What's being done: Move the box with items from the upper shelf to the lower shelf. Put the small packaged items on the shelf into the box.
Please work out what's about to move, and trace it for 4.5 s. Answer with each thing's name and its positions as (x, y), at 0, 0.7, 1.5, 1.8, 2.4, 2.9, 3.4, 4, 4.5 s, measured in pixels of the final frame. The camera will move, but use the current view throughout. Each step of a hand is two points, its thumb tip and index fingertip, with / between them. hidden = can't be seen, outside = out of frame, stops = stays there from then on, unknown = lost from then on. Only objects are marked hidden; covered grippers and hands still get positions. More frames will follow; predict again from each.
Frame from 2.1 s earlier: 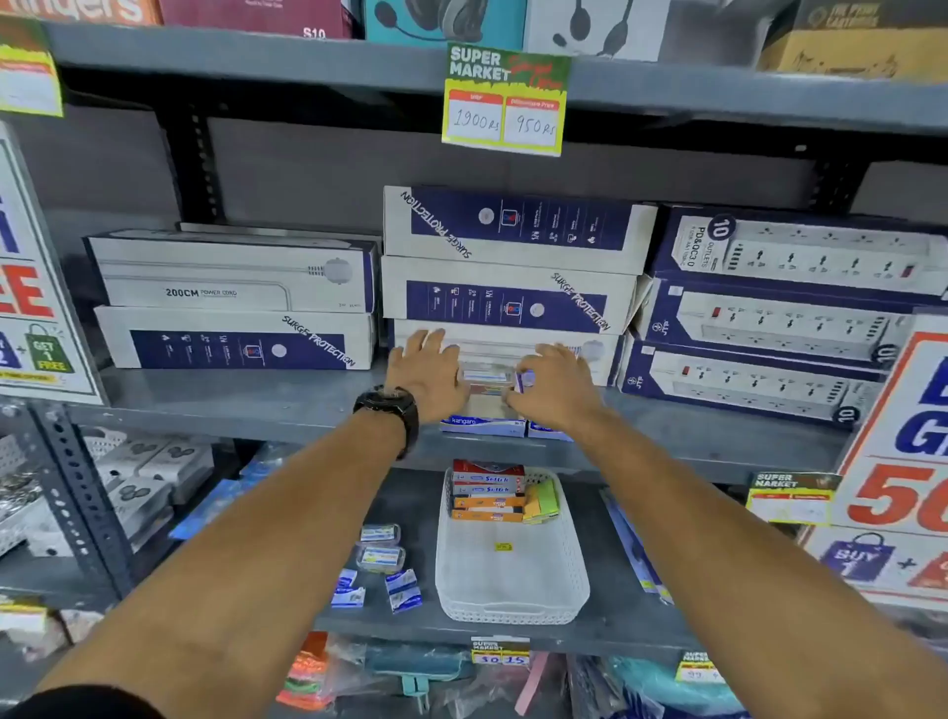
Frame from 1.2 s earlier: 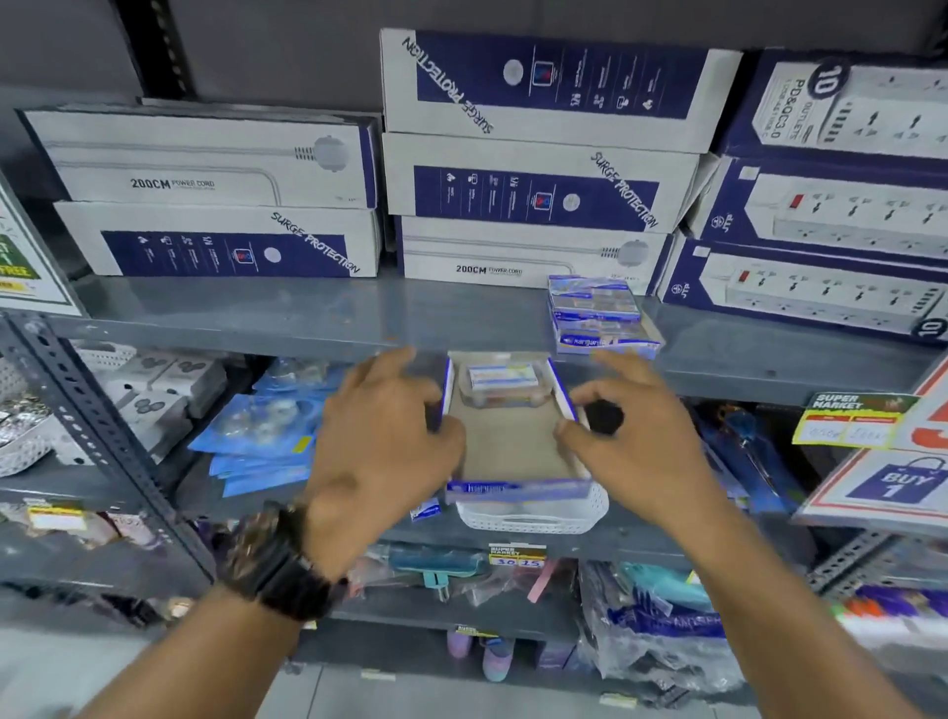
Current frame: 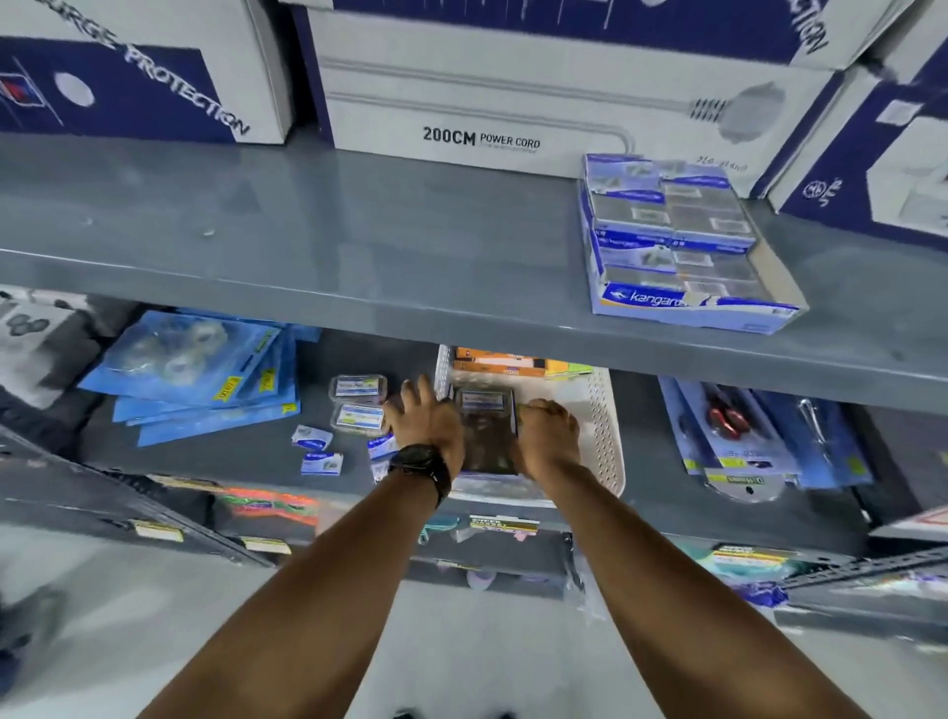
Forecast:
blue Kangaro display box of staples: (678, 245) (678, 245) (669, 243) (679, 334) (609, 574) (571, 443) stops
left hand: (452, 419)/(451, 413) (528, 467)/(513, 371) (603, 251)/(577, 273) (586, 348)/(574, 375) (534, 643)/(522, 627) (537, 465)/(528, 456) (531, 445)/(528, 417) (392, 502)/(378, 456) (281, 533)/(264, 473)
right hand: (516, 436)/(519, 425) (609, 482)/(621, 420) (773, 267)/(805, 292) (805, 389)/(794, 443) (719, 653)/(697, 669) (628, 478)/(625, 486) (603, 461)/(595, 450) (511, 452)/(507, 421) (341, 473)/(348, 443)

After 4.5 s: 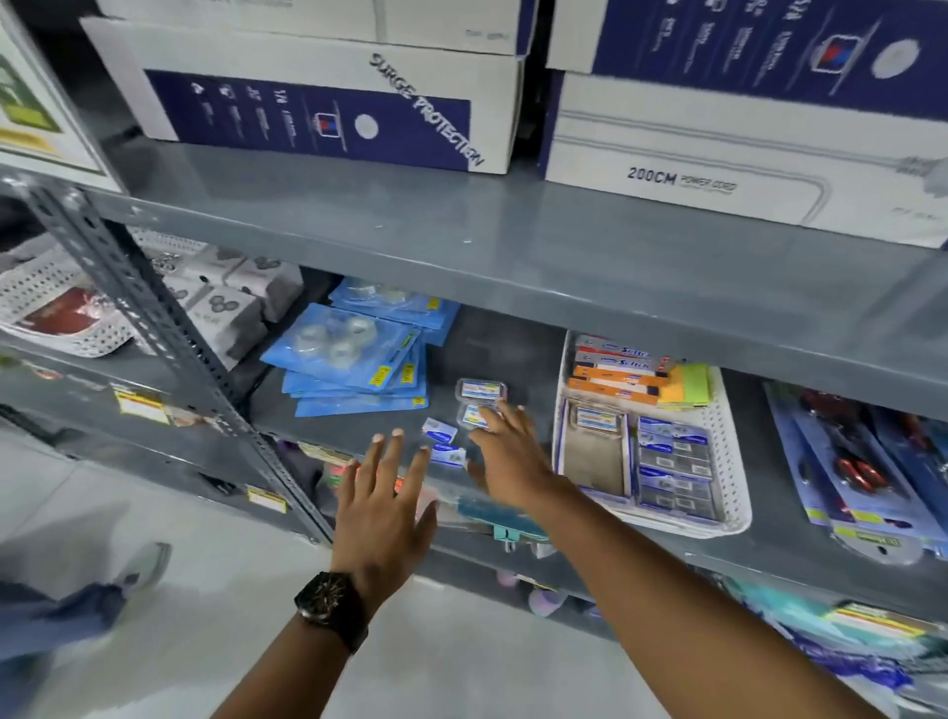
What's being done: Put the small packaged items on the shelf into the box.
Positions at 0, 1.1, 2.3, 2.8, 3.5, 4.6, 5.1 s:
small blue staple packet: (449, 457) (661, 470) hidden hidden hidden hidden hidden
small blue staple packet: (438, 431) (438, 431) (438, 431) (443, 415) (704, 483) hidden hidden
small blue staple packet: (508, 470) (508, 470) (508, 470) (508, 470) (508, 470) (508, 470) (535, 457)
left hand: (430, 507)/(420, 451) (449, 467)/(414, 438) (445, 464)/(412, 433) (444, 467)/(412, 428) (446, 468)/(414, 435) (446, 463)/(412, 438) (447, 465)/(413, 430)
right hand: (472, 464)/(477, 439) (671, 486)/(673, 463) (455, 445)/(458, 421) (449, 427)/(455, 411) (709, 493)/(706, 465) (515, 481)/(510, 455) (535, 470)/(541, 449)

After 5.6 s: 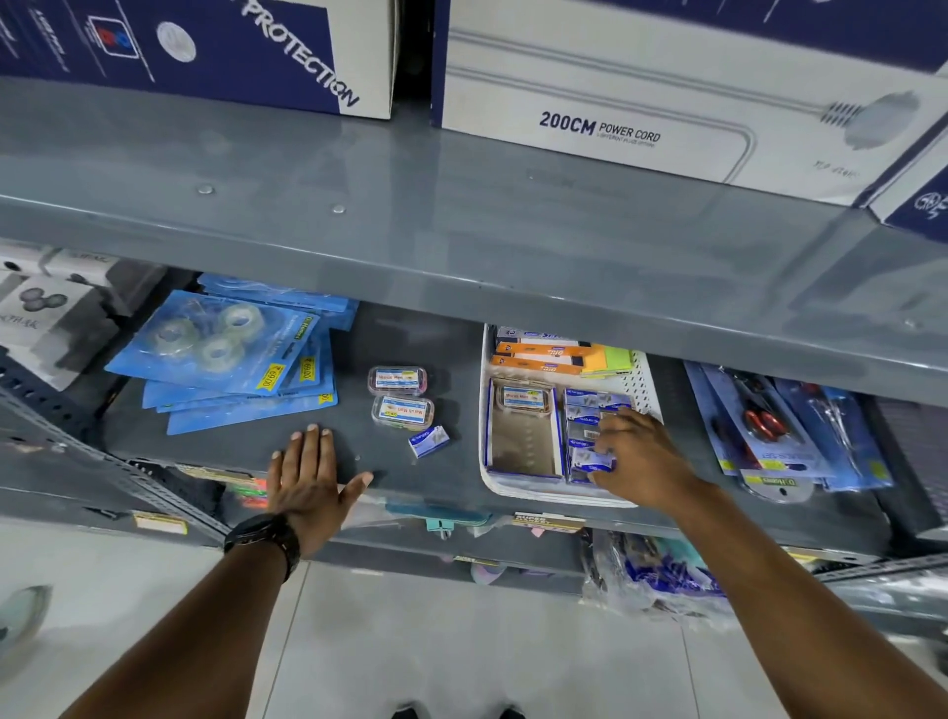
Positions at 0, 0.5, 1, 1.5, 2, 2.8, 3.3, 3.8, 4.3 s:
small blue staple packet: (428, 440) (428, 440) (420, 447) (437, 428) (625, 462) hidden hidden hidden hidden
small clear plastic case with label: (401, 412) (401, 412) (401, 412) (401, 412) (401, 412) (401, 412) (401, 408) (476, 382) (527, 425)
right hand: (590, 478)/(594, 452) (545, 449)/(543, 420) (437, 459)/(417, 430) (436, 441)/(434, 412) (622, 477)/(619, 445) (512, 415)/(510, 391) (408, 429)/(423, 381) (476, 405)/(493, 366) (527, 446)/(548, 412)

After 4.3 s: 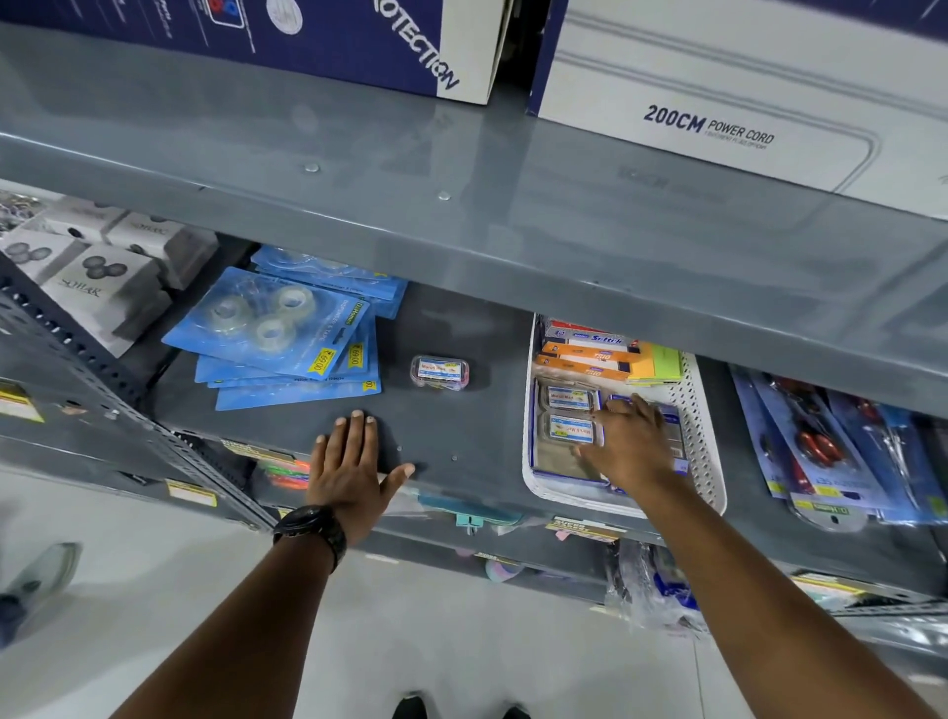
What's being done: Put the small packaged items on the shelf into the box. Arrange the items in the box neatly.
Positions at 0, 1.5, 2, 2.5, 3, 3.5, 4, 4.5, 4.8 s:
shallow open cardboard box with blue edges: (566, 434) (566, 434) (566, 434) (566, 434) (588, 429) (577, 429) (579, 419) stops
small clear plastic case with label: (440, 372) (579, 434) (569, 454) (580, 459) (588, 458) (578, 460) hidden hidden hidden
left hand: (406, 460)/(367, 419) (405, 462)/(368, 417) (404, 462)/(367, 420) (421, 464)/(396, 432) (585, 473)/(588, 433) (558, 464)/(556, 444) (634, 483)/(636, 467) (631, 470)/(636, 467) (632, 474)/(619, 461)
right hand: (572, 451)/(593, 417) (571, 456)/(577, 417) (577, 470)/(574, 418) (667, 513)/(662, 470) (609, 480)/(600, 443) (613, 470)/(595, 437) (699, 492)/(668, 457) (685, 498)/(674, 482) (696, 496)/(674, 472)

